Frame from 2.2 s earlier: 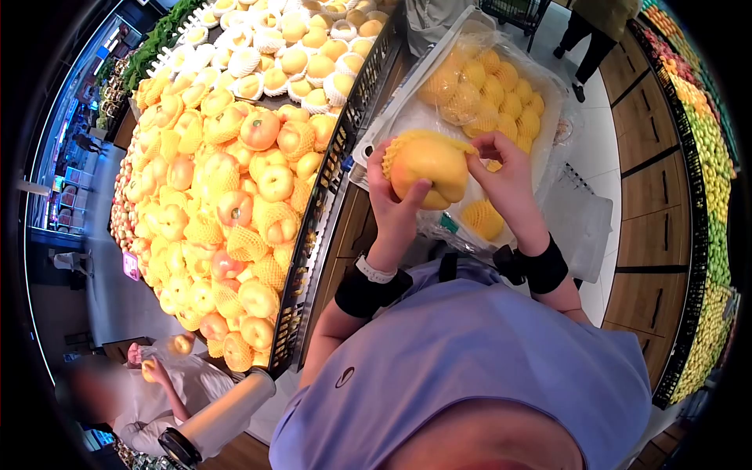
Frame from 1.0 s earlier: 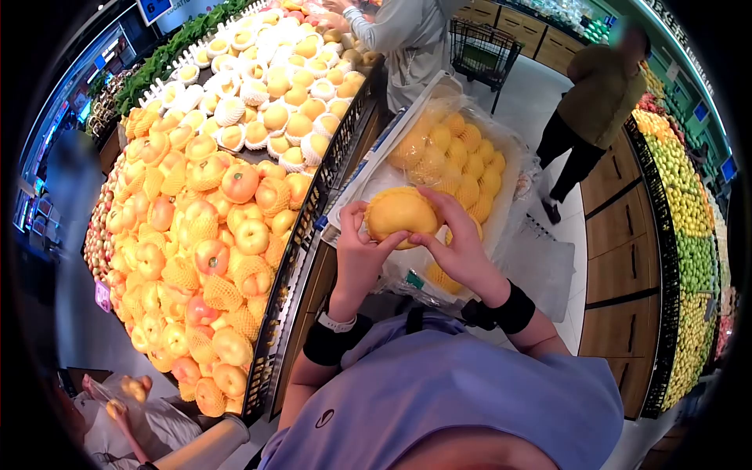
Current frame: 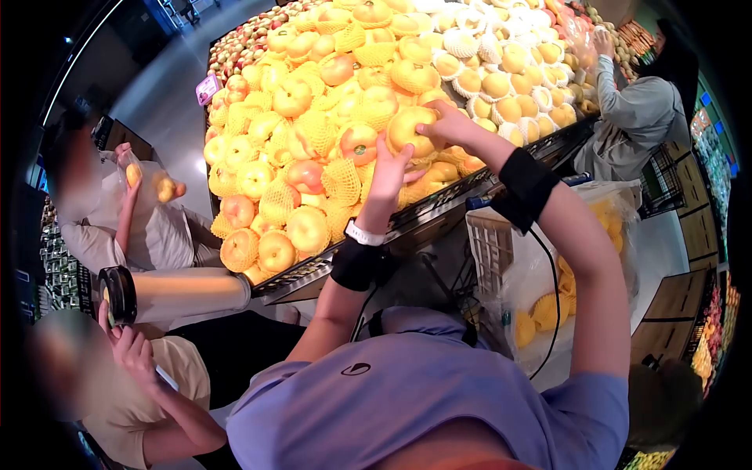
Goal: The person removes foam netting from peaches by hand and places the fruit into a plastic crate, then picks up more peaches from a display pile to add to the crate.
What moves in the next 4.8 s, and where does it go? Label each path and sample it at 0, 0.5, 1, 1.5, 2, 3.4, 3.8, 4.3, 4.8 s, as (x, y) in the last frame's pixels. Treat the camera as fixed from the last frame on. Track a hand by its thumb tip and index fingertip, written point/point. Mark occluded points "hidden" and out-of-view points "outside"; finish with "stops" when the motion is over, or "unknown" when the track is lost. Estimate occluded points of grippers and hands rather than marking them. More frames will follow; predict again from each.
yellow peach in foam net: (412, 130) (403, 128) (391, 128) (400, 116) (396, 107) stops
flat yellow peach: hidden hidden hidden hidden (299, 56) (452, 113) outside (586, 251) (604, 309)
yellow foam net: hidden hidden hidden hidden (309, 74) (415, 125) (381, 136) (515, 241) (549, 263)
left hand: (411, 143)/(391, 132) (401, 141)/(394, 131) (379, 95)/(363, 86) (390, 104)/(365, 83) (303, 56)/(277, 61) (437, 141)/(428, 116) (357, 134)/(356, 110) (489, 216)/(501, 177) (540, 248)/(565, 205)
right hand: (414, 128)/(426, 110) (413, 118)/(411, 107) (385, 146)/(406, 111) (399, 135)/(416, 97) (377, 70)/(411, 42) (450, 132)/(451, 88) outside (627, 242)/(591, 213) (635, 301)/(604, 261)

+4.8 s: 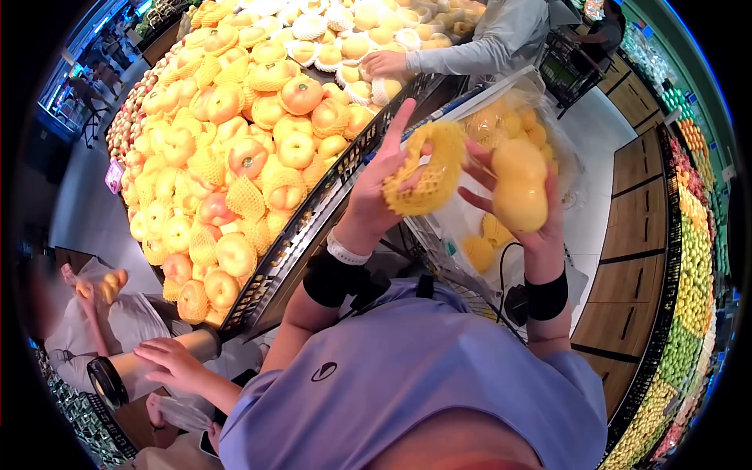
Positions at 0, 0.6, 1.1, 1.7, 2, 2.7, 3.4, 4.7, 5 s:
flat yellow peach: (519, 184) (497, 199) (485, 166) (452, 180) (455, 181) (475, 203) (452, 168) (270, 113) (262, 114)
yellow foam net: (425, 168) (442, 183) (457, 146) (460, 142) (464, 147) (483, 171) (422, 170) (272, 132) (265, 129)
left hand: (399, 157)/(419, 108) (450, 164)/(421, 113) (462, 176)/(451, 130) (460, 205)/(426, 123) (458, 214)/(441, 143) (476, 220)/(469, 162) (454, 189)/(430, 140) (241, 123)/(238, 117) (237, 117)/(235, 114)
right hand: (551, 159)/(493, 139) (524, 172)/(484, 163) (503, 150)/(484, 142) (479, 163)/(477, 145) (488, 172)/(478, 155) (510, 191)/(496, 168) (452, 194)/(459, 146) (260, 112)/(266, 98) (259, 115)/(255, 100)

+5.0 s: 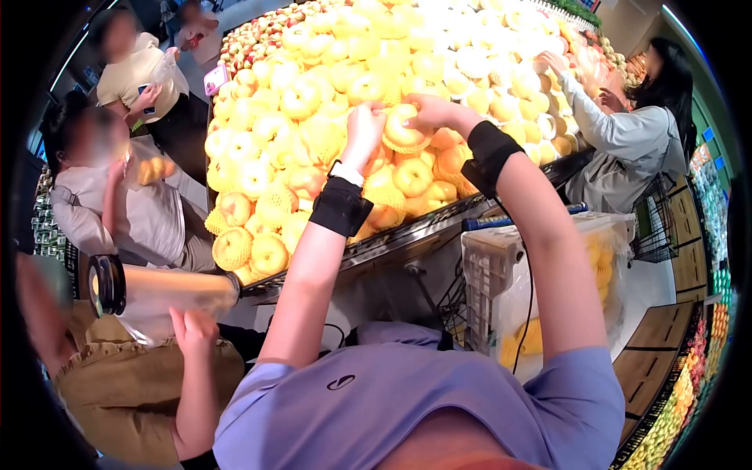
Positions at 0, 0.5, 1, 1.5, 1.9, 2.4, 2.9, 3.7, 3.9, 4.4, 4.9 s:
flat yellow peach: hidden hidden hidden hidden (541, 305) (562, 308) (562, 310) (545, 338) (549, 328) (570, 325) (580, 345)
yellow foam net: hidden hidden hidden hidden (540, 305) (562, 308) (562, 310) (560, 324) (566, 320) (576, 304) (559, 315)
left hand: (381, 114)/(379, 110) (385, 120)/(377, 112) (557, 259)/(560, 238) (540, 312)/(548, 302) (536, 311)/(544, 295) (557, 336)/(560, 284) (558, 335)/(561, 288) (544, 342)/(563, 317) (555, 321)/(563, 307) (564, 316)/(569, 298) (565, 303)/(565, 298)
right hand: (405, 128)/(405, 109) (408, 126)/(403, 113) (659, 234)/(658, 207) (555, 294)/(589, 273) (539, 313)/(569, 283) (562, 331)/(569, 314) (575, 329)/(577, 322) (575, 308)/(569, 310) (589, 311)/(587, 309) (565, 324)/(584, 311) (591, 360)/(585, 328)

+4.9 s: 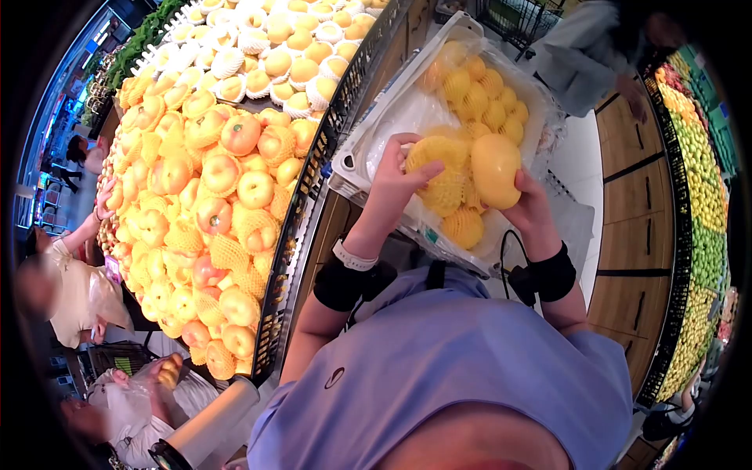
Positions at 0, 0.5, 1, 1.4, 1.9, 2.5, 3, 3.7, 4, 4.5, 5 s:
flat yellow peach: (496, 170) (502, 179) (494, 189) (513, 170) (480, 173) (468, 145) (436, 141) (399, 127) (399, 130) (362, 118) (287, 136)
yellow foam net: (438, 168) (437, 169) (450, 166) (458, 163) (451, 143) (443, 120) (431, 106) (435, 119) (437, 126) (379, 154) (300, 168)
left hand: (426, 155)/(431, 147) (404, 141)/(436, 137) (442, 156)/(460, 145) (449, 161)/(462, 137) (455, 162)/(458, 136) (443, 145)/(434, 123) (434, 165)/(403, 105) (420, 142)/(370, 103) (416, 145)/(363, 101) (374, 141)/(335, 94) (262, 162)/(264, 152)
right hand: (521, 173)/(488, 149) (531, 177)/(492, 145) (512, 192)/(488, 153) (541, 160)/(502, 142) (490, 184)/(478, 135) (460, 156)/(471, 114) (469, 150)/(449, 110) (442, 123)/(440, 109) (438, 145)/(438, 124) (372, 142)/(365, 93) (279, 139)/(285, 115)

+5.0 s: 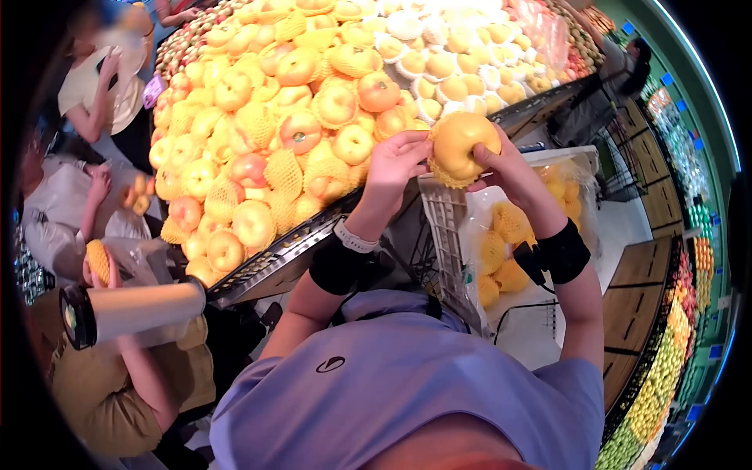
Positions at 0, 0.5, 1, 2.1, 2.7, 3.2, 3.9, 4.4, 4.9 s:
flat yellow peach: (464, 146) (342, 95) (272, 93) hidden hidden hidden hidden hidden hidden
yellow foam net: (451, 176) (343, 120) (272, 110) hidden hidden hidden hidden hidden hidden
yellow peach in foam net: hidden hidden hidden (492, 252) (559, 257) (549, 240) (538, 250) (521, 257) (527, 249)
left hand: (427, 143)/(427, 135) (316, 108)/(311, 100) (253, 116)/(246, 108) (508, 235)/(512, 220) (547, 253)/(542, 239) (552, 247)/(541, 217) (536, 229)/(538, 238) (527, 262)/(514, 240) (533, 258)/(526, 232)
right hand: (469, 147)/(467, 127) (334, 111)/(357, 77) (261, 96)/(284, 73) (486, 267)/(497, 232) (542, 284)/(580, 238) (553, 264)/(563, 249) (556, 261)/(550, 256) (535, 271)/(529, 263) (536, 270)/(527, 259)

